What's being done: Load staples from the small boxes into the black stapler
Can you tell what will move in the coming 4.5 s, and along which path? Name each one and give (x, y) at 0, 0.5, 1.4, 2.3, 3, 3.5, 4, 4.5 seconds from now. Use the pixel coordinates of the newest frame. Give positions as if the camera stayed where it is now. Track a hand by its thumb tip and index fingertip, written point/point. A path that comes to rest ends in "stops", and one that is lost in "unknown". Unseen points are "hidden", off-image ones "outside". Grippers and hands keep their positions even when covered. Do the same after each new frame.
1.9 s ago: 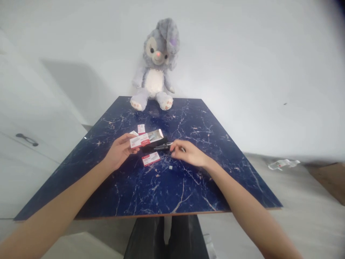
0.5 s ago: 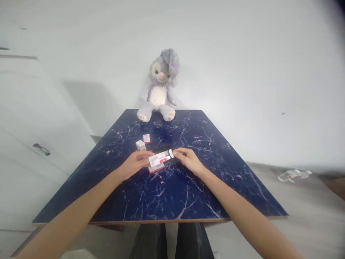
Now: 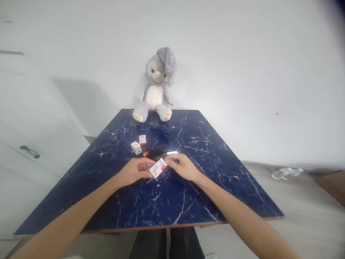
red and white staple box: (158, 168) (161, 164) (163, 175) (166, 185) stops
left hand: (153, 175)/(156, 164) (154, 174)/(157, 161) (156, 175)/(160, 159) (148, 159)/(149, 151) (148, 161)/(148, 150) (149, 160)/(149, 150) stops
right hand: (167, 160)/(163, 163) (168, 157)/(164, 157) (162, 171)/(154, 168) (190, 145)/(188, 144) (182, 147)/(179, 148) (175, 155)/(172, 155) (174, 159)/(172, 158) (174, 158)/(175, 161)

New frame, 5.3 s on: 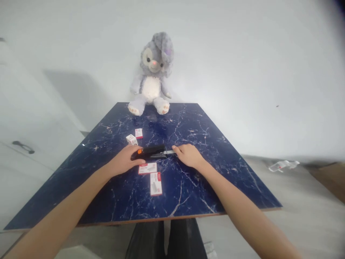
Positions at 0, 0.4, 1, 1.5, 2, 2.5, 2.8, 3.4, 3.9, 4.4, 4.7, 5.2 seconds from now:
red and white staple box: (156, 183) (156, 183) (156, 183) (156, 183) (156, 183) (155, 191) (153, 183) (154, 171) (155, 167) (153, 165) (133, 156) (129, 149)
red and white staple box: (148, 168) (148, 168) (148, 168) (148, 168) (148, 168) (148, 168) (145, 168) (146, 168) (151, 171) (147, 162) (132, 154) (129, 149)
small white box with a dark picture: (132, 140) (132, 140) (132, 140) (132, 140) (133, 140) (138, 152) (136, 153) (134, 157) (132, 155) (128, 153) stops
left hand: (146, 159)/(143, 153) (146, 158)/(139, 155) (149, 159)/(141, 156) (145, 159)/(141, 151) (137, 144)/(135, 134) (139, 148)/(140, 140) (137, 159)/(142, 143) (138, 167)/(139, 159) (148, 176)/(150, 169) (147, 158)/(152, 160) (137, 152)/(142, 148) (134, 148)/(136, 145)
right hand: (173, 146)/(179, 157) (162, 152)/(172, 157) (157, 162)/(166, 160) (164, 160)/(166, 154) (169, 152)/(173, 153) (153, 206)/(152, 182) (153, 194)/(152, 176) (154, 180)/(153, 163) (153, 176)/(159, 164) (151, 177)/(159, 166) (134, 168)/(139, 160) (136, 161)/(139, 155)

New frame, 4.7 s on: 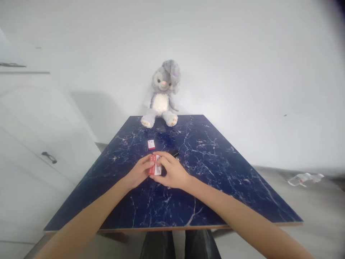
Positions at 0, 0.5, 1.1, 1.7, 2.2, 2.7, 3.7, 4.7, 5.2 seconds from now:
black stapler with orange tip: (174, 155) (174, 155) (174, 155) (174, 155) (168, 159) (169, 160) (174, 160) (178, 162) (182, 161)
red and white staple box: (157, 165) (152, 162) (157, 157) (156, 157) (151, 159) (153, 162) (167, 169) (171, 173) (171, 173)
red and white staple box: (152, 165) (148, 161) (145, 157) hidden hidden hidden (145, 161) (162, 168) (167, 169)
left hand: (155, 163)/(158, 159) (151, 159)/(153, 157) (148, 153)/(142, 157) (155, 163)/(156, 158) (151, 161)/(151, 158) (153, 165)/(154, 162) (168, 182)/(166, 173) (163, 174)/(161, 161) (170, 178)/(164, 166)
right hand: (153, 177)/(157, 170) (154, 171)/(156, 166) (159, 165)/(159, 159) (156, 166)/(156, 158) (176, 163)/(171, 153) (174, 161)/(172, 156) (174, 173)/(171, 154) (176, 172)/(172, 154) (176, 169)/(171, 156)

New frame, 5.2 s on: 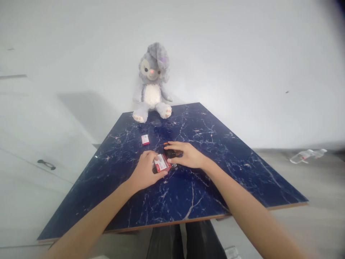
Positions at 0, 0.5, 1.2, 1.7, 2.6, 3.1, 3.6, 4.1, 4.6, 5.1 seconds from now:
black stapler with orange tip: (172, 153) (173, 153) (169, 154) (169, 155) (170, 154) (169, 154) (169, 153) (169, 154) (169, 153) (177, 146)
red and white staple box: (165, 166) (165, 166) (165, 166) (165, 166) (165, 166) (165, 166) (165, 166) (165, 166) (166, 168) (174, 160)
red and white staple box: (161, 163) (161, 160) (163, 161) (163, 161) (163, 161) (163, 161) (163, 161) (163, 161) (164, 161) (171, 153)
small white box with a dark picture: (150, 160) (150, 160) (150, 160) (150, 160) (150, 160) (150, 160) (156, 151) (159, 153) (160, 150) (167, 144)
left hand: (165, 171)/(158, 160) (165, 169)/(160, 160) (154, 155)/(156, 146) (147, 146)/(147, 139) (165, 169)/(158, 162) (161, 171)/(158, 157) (155, 151)/(157, 148) (159, 176)/(156, 142) (166, 176)/(159, 148) (175, 163)/(167, 143)
right hand: (170, 162)/(164, 149) (178, 162)/(171, 149) (171, 166)/(166, 147) (171, 166)/(166, 148) (173, 167)/(168, 147) (172, 166)/(168, 147) (173, 166)/(167, 147) (172, 167)/(168, 148) (172, 166)/(167, 147) (176, 156)/(173, 139)

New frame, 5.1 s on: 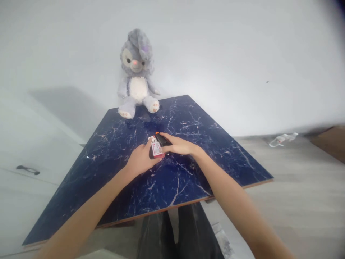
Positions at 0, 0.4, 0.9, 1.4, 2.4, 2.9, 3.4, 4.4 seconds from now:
black stapler with orange tip: (161, 141) (197, 121) (204, 116) stops
red and white staple box: (158, 155) (190, 131) (198, 125) stops
red and white staple box: (156, 149) (190, 126) (198, 120) stops
small white box with a dark picture: (153, 140) (188, 120) (195, 116) (194, 114) stops
left hand: (160, 157)/(153, 139) (193, 135)/(187, 119) (202, 128)/(196, 120) (204, 127)/(192, 118) (154, 137)/(155, 126) (154, 138)/(157, 136) (156, 149)/(156, 152) (139, 139)/(134, 127)
right hand: (160, 151)/(158, 134) (190, 125)/(194, 116) (204, 115)/(206, 113) (207, 113)/(206, 113) (218, 119)/(212, 123) (164, 130)/(162, 124) (161, 130)/(166, 138) (170, 123)/(167, 114)

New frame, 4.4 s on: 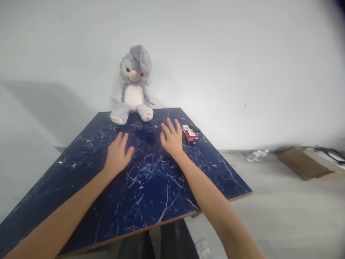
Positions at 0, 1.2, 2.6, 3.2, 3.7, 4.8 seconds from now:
black stapler with orange tip: (195, 130) (126, 140) (114, 148) stops
red and white staple box: (190, 137) (122, 152) (107, 157) hidden hidden (109, 157)
red and white staple box: (190, 132) (120, 147) (106, 152) hidden hidden (106, 151)
small white box with a dark picture: (185, 128) (116, 142) (100, 143) hidden hidden hidden
left hand: (132, 147)/(127, 134) (100, 144)/(107, 142) (102, 144)/(108, 140) (121, 148)/(110, 141) (123, 145)/(111, 140) (101, 155)/(111, 147)
right hand: (164, 134)/(163, 126) (126, 141)/(129, 139) (114, 157)/(120, 153) (121, 150)/(124, 151) (122, 149)/(125, 149) (130, 156)/(125, 151)

